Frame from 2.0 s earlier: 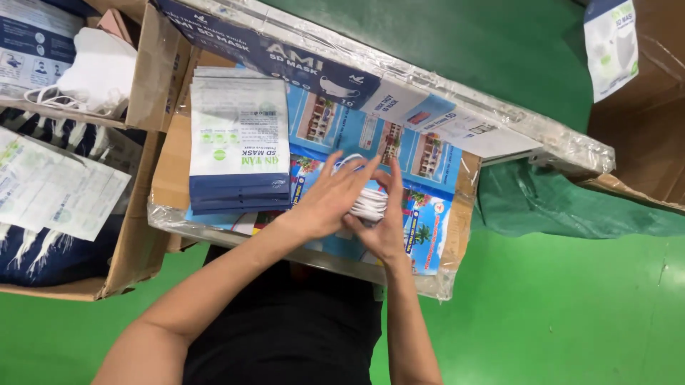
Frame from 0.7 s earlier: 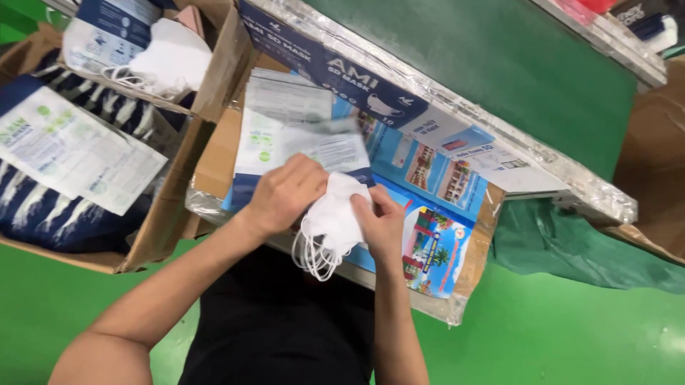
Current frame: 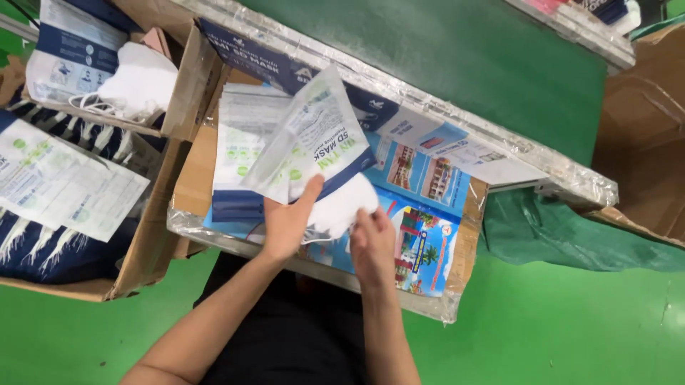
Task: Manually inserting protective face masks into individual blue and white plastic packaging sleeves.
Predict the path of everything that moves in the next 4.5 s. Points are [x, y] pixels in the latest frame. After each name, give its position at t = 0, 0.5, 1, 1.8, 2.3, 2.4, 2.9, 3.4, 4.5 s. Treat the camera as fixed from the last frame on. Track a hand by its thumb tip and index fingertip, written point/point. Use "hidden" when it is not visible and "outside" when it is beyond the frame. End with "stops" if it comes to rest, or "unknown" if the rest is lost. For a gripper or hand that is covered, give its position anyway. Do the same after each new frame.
blue and white mask sleeve: [312, 142] [354, 164] [380, 187] [362, 214] [558, 100] [558, 100] [558, 100] [558, 100] hidden
stack of white face masks: hidden hidden hidden outside outside outside [346, 229] [362, 230] [347, 230]
left hand: [323, 185]/[316, 168] [341, 198]/[346, 190] [340, 216]/[317, 162] [357, 189]/[347, 167] outside outside [358, 243]/[361, 170] [363, 220]/[378, 173] [352, 224]/[362, 178]
right hand: [359, 210]/[356, 199] [357, 218]/[356, 201] [404, 204]/[407, 201] [427, 192]/[431, 185] [433, 181]/[442, 166] [439, 173]/[461, 149] [371, 221]/[401, 181] [379, 221]/[388, 197] [365, 223]/[376, 197]

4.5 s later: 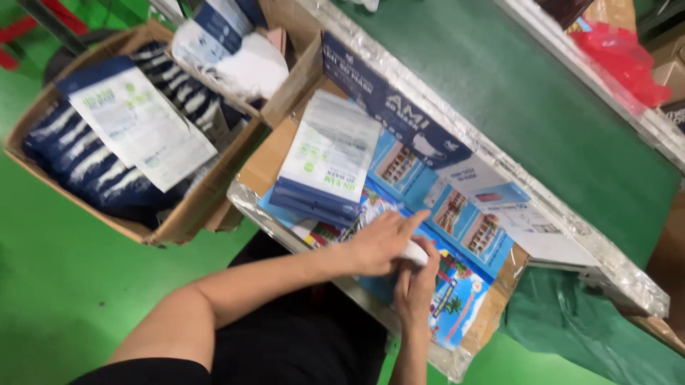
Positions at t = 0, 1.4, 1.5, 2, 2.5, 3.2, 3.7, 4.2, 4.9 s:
stack of white face masks: [413, 253] [408, 234] [404, 241] [406, 251] [409, 252] hidden hidden hidden hidden
blue and white mask sleeve: [327, 160] [409, 174] [407, 188] [415, 210] [419, 208] [413, 173] [405, 189] [418, 230] [680, 216]
left hand: [400, 255]/[426, 217] [396, 233]/[394, 228] [385, 219]/[381, 204] [350, 205]/[342, 189] [414, 218]/[416, 215] [399, 218]/[404, 209] [389, 222]/[390, 197] [397, 210]/[396, 197] [442, 47]/[489, 0]
right hand: [411, 259]/[430, 239] [419, 227]/[427, 220] [424, 230]/[427, 222] [425, 236]/[426, 227] [420, 229]/[447, 228] [421, 236]/[425, 229] [430, 235]/[433, 228] [466, 251]/[475, 243] [654, 243]/outside

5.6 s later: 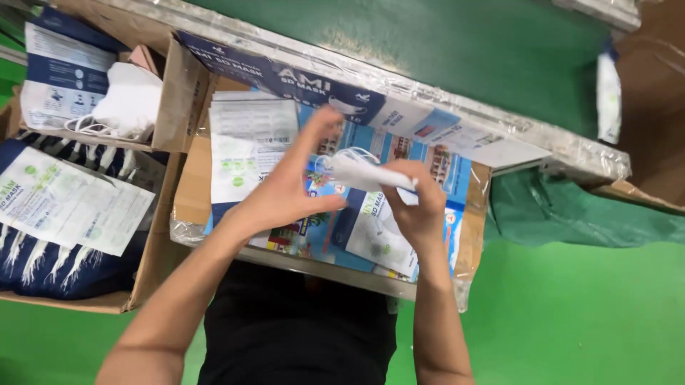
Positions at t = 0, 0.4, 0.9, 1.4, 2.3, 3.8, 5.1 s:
stack of white face masks: [366, 173] [359, 212] [362, 212] [323, 234] [325, 241] hidden hidden
blue and white mask sleeve: [253, 155] [253, 155] [253, 155] [258, 167] [318, 166] [332, 223] [568, 85]
left hand: [347, 204]/[345, 125] [347, 230]/[355, 171] [353, 216]/[357, 161] [266, 217]/[265, 210] [295, 207]/[287, 188] [314, 209]/[313, 195] [379, 217]/[366, 200]
right hand: [380, 185]/[392, 167] [346, 228]/[375, 178] [362, 225]/[371, 187] [346, 219]/[341, 204] [348, 199]/[355, 180] [367, 218]/[366, 208] [552, 126]/[582, 113]

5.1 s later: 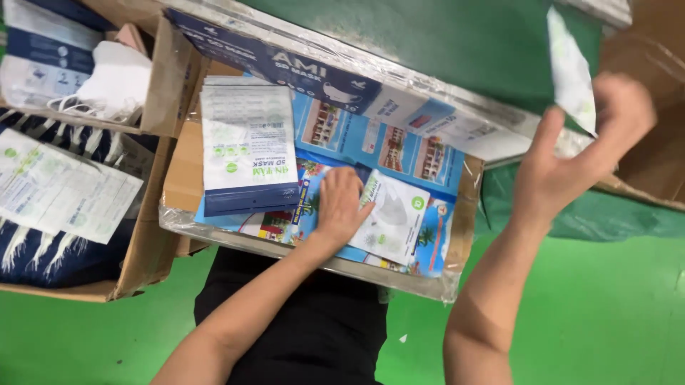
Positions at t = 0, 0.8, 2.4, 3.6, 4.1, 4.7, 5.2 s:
stack of white face masks: outside outside outside [311, 203] [273, 222] [314, 200] [290, 183]
blue and white mask sleeve: [249, 148] [249, 148] [249, 148] [249, 148] [249, 148] [249, 148] [253, 130]
left hand: [373, 204]/[360, 186] [214, 171]/[223, 135] unknown
right hand: [554, 113]/[585, 100] [324, 22]/outside outside [349, 196]/[368, 147] [386, 190]/[388, 172] [365, 211]/[367, 194] [340, 185]/[347, 173]

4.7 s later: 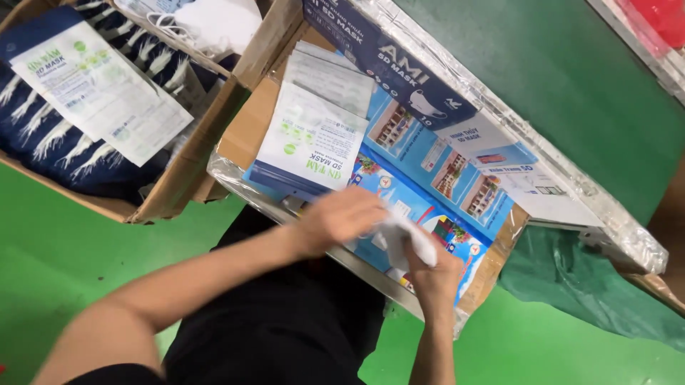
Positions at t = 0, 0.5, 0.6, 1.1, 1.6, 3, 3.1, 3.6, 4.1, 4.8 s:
stack of white face masks: [407, 240] [391, 205] [386, 201] [373, 218] [411, 224] hidden hidden hidden hidden hidden
blue and white mask sleeve: [310, 139] [328, 128] [331, 125] [346, 165] [369, 153] [423, 248] [429, 243] [658, 155] stops
stack of white face masks: outside outside outside outside outside outside outside outside [430, 204] [423, 228]
left hand: [365, 225]/[376, 213] [315, 188]/[322, 178] [321, 187]/[327, 177] [356, 203]/[358, 190] [376, 198]/[372, 174] [416, 231]/[414, 218] [428, 225]/[424, 211] outside [402, 230]/[426, 137] [407, 227]/[442, 176]
right hand: [407, 242]/[414, 226] [393, 210]/[402, 199] [388, 205]/[396, 188] [380, 212]/[392, 207] [404, 207]/[410, 193] [459, 239]/[498, 213] [456, 235]/[491, 215] [531, 192]/[565, 175] [444, 223]/[472, 204] [412, 232]/[445, 208]

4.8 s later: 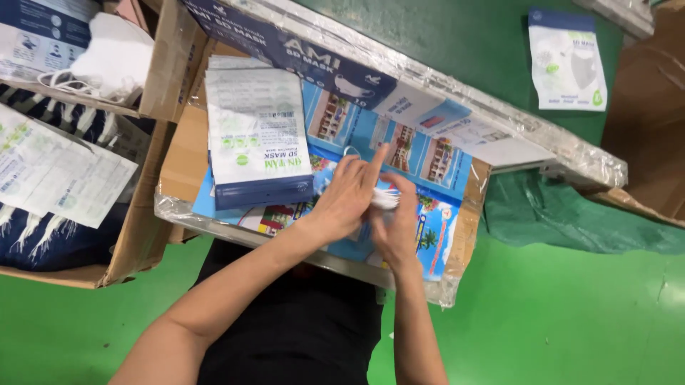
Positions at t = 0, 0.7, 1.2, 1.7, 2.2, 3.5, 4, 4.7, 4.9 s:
stack of white face masks: [382, 198] [385, 212] [371, 199] [355, 183] [328, 192] hidden hidden hidden hidden
blue and white mask sleeve: [259, 134] [259, 134] [259, 134] [253, 128] [296, 142] [371, 207] [360, 219] [562, 107] [567, 86]
left hand: [368, 202]/[380, 142] [379, 206]/[386, 186] [347, 200]/[359, 176] [267, 190]/[271, 179] [306, 184]/[306, 170] [360, 204]/[363, 190] [342, 192]/[338, 182] outside outside
right hand: [375, 205]/[397, 172] [388, 228]/[434, 177] [377, 210]/[382, 187] [361, 185]/[371, 168] [337, 188]/[351, 177] [370, 207]/[369, 200] [407, 192]/[436, 157] [516, 118]/[587, 86] [475, 146]/[506, 115]

